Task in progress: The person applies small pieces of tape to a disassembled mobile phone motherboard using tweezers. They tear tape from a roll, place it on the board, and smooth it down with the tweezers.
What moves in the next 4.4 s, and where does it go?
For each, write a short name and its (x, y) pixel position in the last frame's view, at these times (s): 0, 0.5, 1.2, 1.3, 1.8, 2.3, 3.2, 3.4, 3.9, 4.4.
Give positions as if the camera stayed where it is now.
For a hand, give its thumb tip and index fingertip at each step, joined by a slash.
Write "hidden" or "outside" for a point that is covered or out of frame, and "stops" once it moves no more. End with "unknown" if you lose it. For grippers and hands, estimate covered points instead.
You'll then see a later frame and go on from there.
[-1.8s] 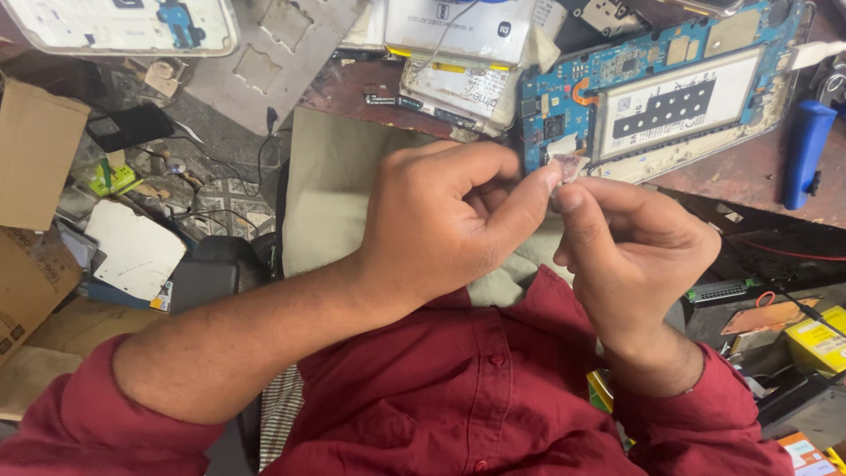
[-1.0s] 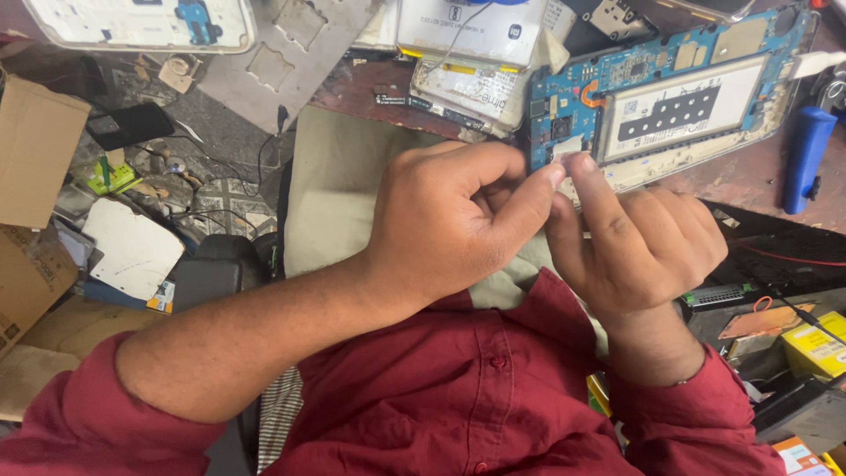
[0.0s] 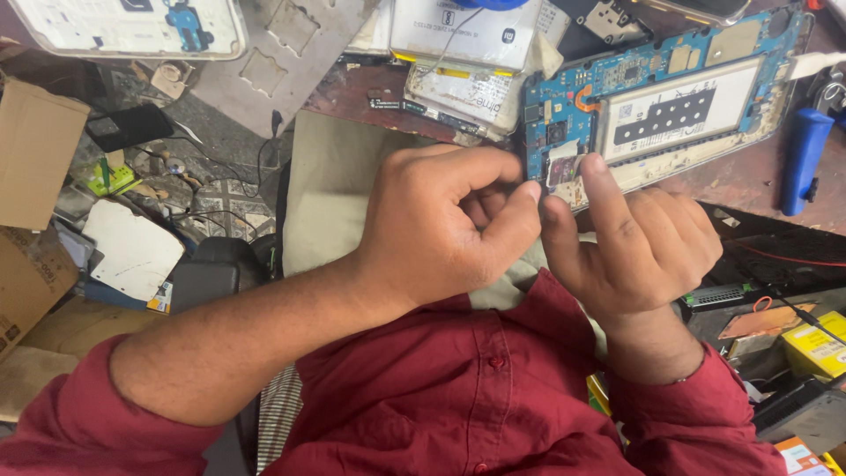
straight metal tweezers: hidden hidden hidden hidden hidden hidden hidden (839, 29) (839, 29) outside
left hand: (531, 191)/(515, 190) (535, 185)/(514, 190) (531, 192)/(515, 191) (540, 195)/(516, 196) (545, 180)/(513, 198) (513, 180)/(511, 185) (520, 189)/(495, 182) (509, 175)/(482, 185) (523, 153)/(487, 188) (550, 170)/(505, 183)
right hand: (552, 187)/(588, 155) (554, 186)/(581, 149) (553, 183)/(571, 145) (557, 182)/(572, 140) (556, 184)/(575, 149) (556, 188)/(573, 158) (589, 201)/(592, 179) (836, 151)/outside (780, 33)/(799, 29) outside

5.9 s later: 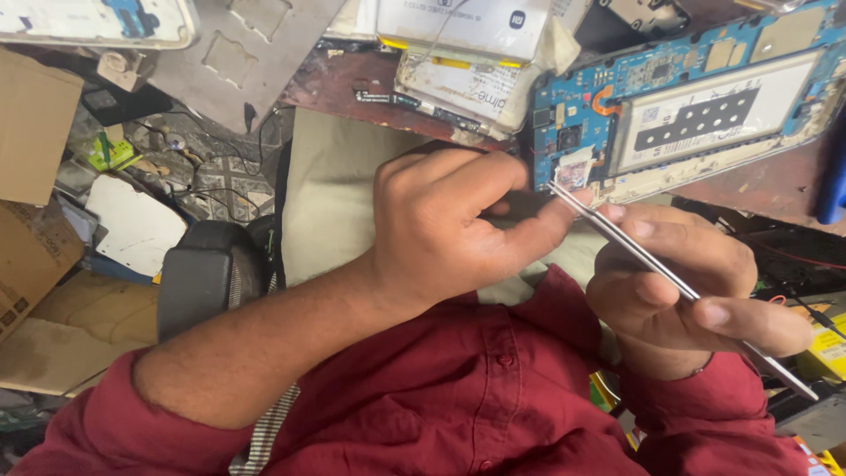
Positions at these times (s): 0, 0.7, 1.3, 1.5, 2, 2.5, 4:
small piece of tape: (571, 173) (571, 175) (570, 171) (570, 171) (575, 164) (572, 167) (540, 147)
straight metal tweezers: (682, 290) (704, 287) (710, 281) (726, 290) (732, 271) (732, 295) (785, 329)
left hand: (570, 198)/(512, 199) (568, 197)/(514, 198) (553, 183)/(517, 197) (551, 181)/(517, 195) (561, 173)/(512, 203) (560, 161)/(512, 203) (545, 168)/(493, 195)
right hand: (636, 254)/(679, 237) (690, 272)/(734, 268) (686, 253)/(734, 259) (695, 274)/(742, 272) (707, 273)/(773, 267) (701, 290)/(767, 283) (714, 290)/(763, 280)

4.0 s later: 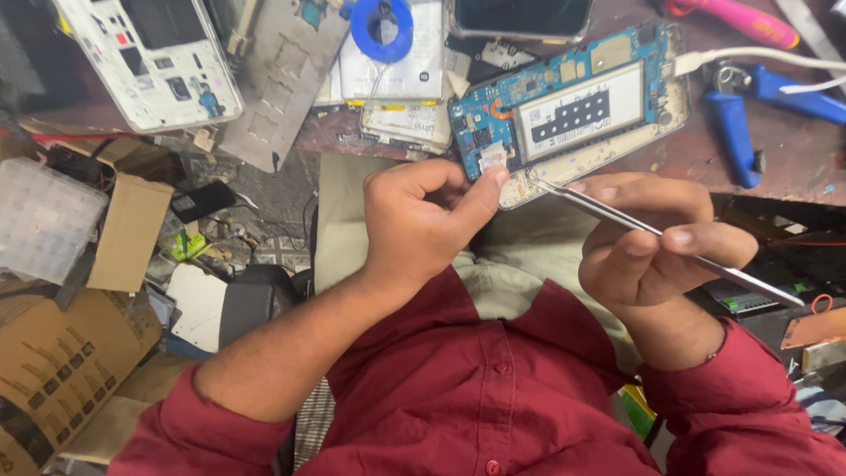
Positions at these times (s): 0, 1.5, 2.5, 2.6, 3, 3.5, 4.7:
blue phone motherboard with battery: (562, 108) (542, 137) (577, 198) (565, 229) (522, 252) (482, 238) (488, 238)
small piece of tape: (494, 160) (494, 160) (487, 211) (461, 228) (416, 233) (375, 216) (387, 216)
straight metal tweezers: (669, 242) hidden outside outside hidden hidden hidden
white charging cable: (760, 54) (760, 54) outside outside outside (838, 197) (828, 212)
left hand: (497, 173)/(465, 202) (518, 216)/(461, 197) (496, 229)/(461, 234) (492, 245)/(477, 197) (535, 263)/(531, 214) (500, 249)/(497, 203) (505, 254)/(501, 206)
right hand: (634, 235)/(674, 222) outside (699, 187)/(722, 179) (664, 233)/(696, 221) (597, 259)/(626, 245) (606, 254)/(629, 232) (582, 266)/(607, 269)

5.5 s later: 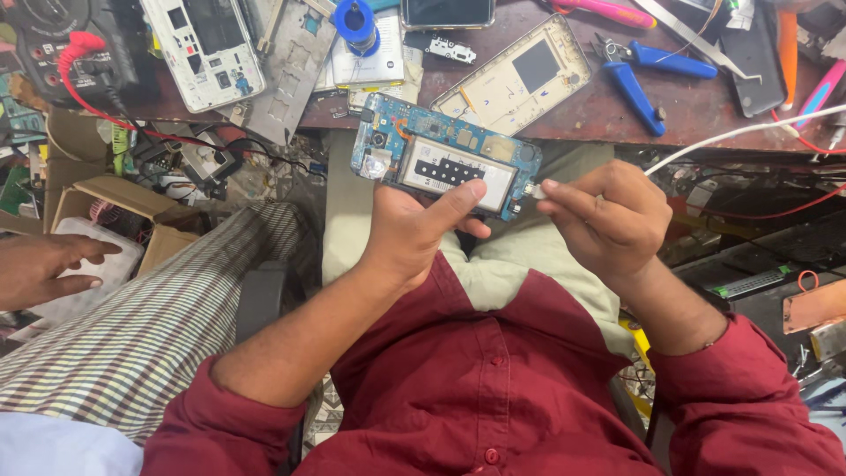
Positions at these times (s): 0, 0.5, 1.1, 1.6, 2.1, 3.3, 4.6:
blue phone motherboard with battery: (447, 159) (448, 159) (451, 155) (453, 153) (454, 152) (434, 147) (454, 154)
small piece of tape: (375, 165) (378, 166) (383, 163) (384, 162) (388, 163) (359, 154) (392, 168)
white charging cable: (734, 132) (737, 134) (705, 142) (702, 142) (697, 147) (727, 123) (674, 144)
left hand: (476, 189)/(470, 157) (480, 191)/(472, 162) (482, 189)/(468, 142) (482, 187)/(471, 146) (482, 184)/(472, 151) (461, 179)/(457, 150) (484, 189)/(479, 164)

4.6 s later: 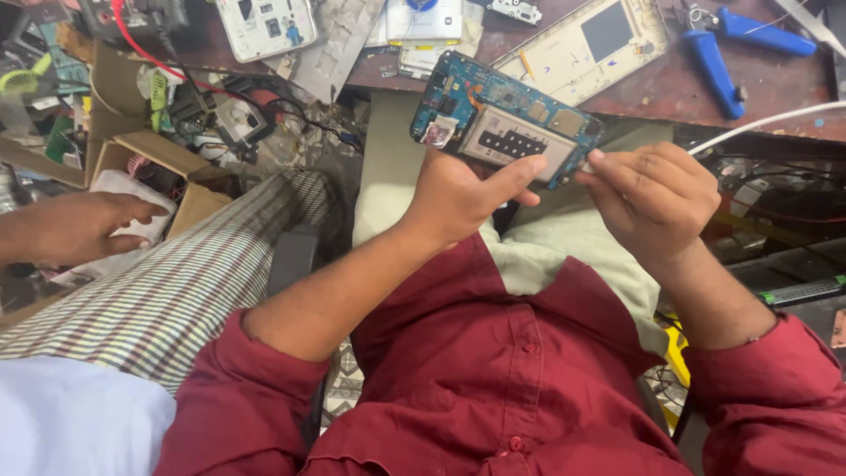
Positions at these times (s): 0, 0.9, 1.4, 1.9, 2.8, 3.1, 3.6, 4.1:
blue phone motherboard with battery: (506, 122) (522, 129) (560, 159) (558, 160) (525, 112) (524, 116) (478, 105) (548, 192)
small piece of tape: (439, 132) (462, 137) (538, 154) (536, 155) (451, 133) (452, 129) (410, 99) (554, 140)
white charging cable: (760, 123) (728, 136) (718, 135) (716, 137) (744, 113) (774, 110) outside (828, 132)
left hand: (535, 161)/(532, 134) (548, 174)/(497, 68) (565, 202)/(517, 122) (563, 201)/(514, 128) (536, 163)/(523, 106) (529, 158)/(530, 119) (493, 136)/(487, 94) (522, 206)/(551, 125)
right hand: (578, 168)/(594, 154) (562, 208)/(577, 162) (632, 199)/(628, 161) (626, 198)/(622, 160) (613, 170)/(660, 121) (619, 169)/(641, 151) (575, 205)/(585, 169) (609, 174)/(629, 110)

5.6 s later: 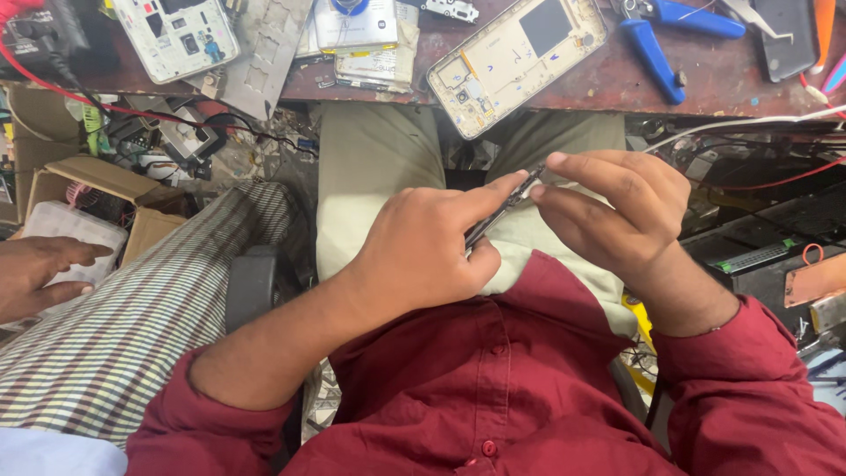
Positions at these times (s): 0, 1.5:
right hand: (539, 182)/(544, 192) (545, 178)/(561, 168)

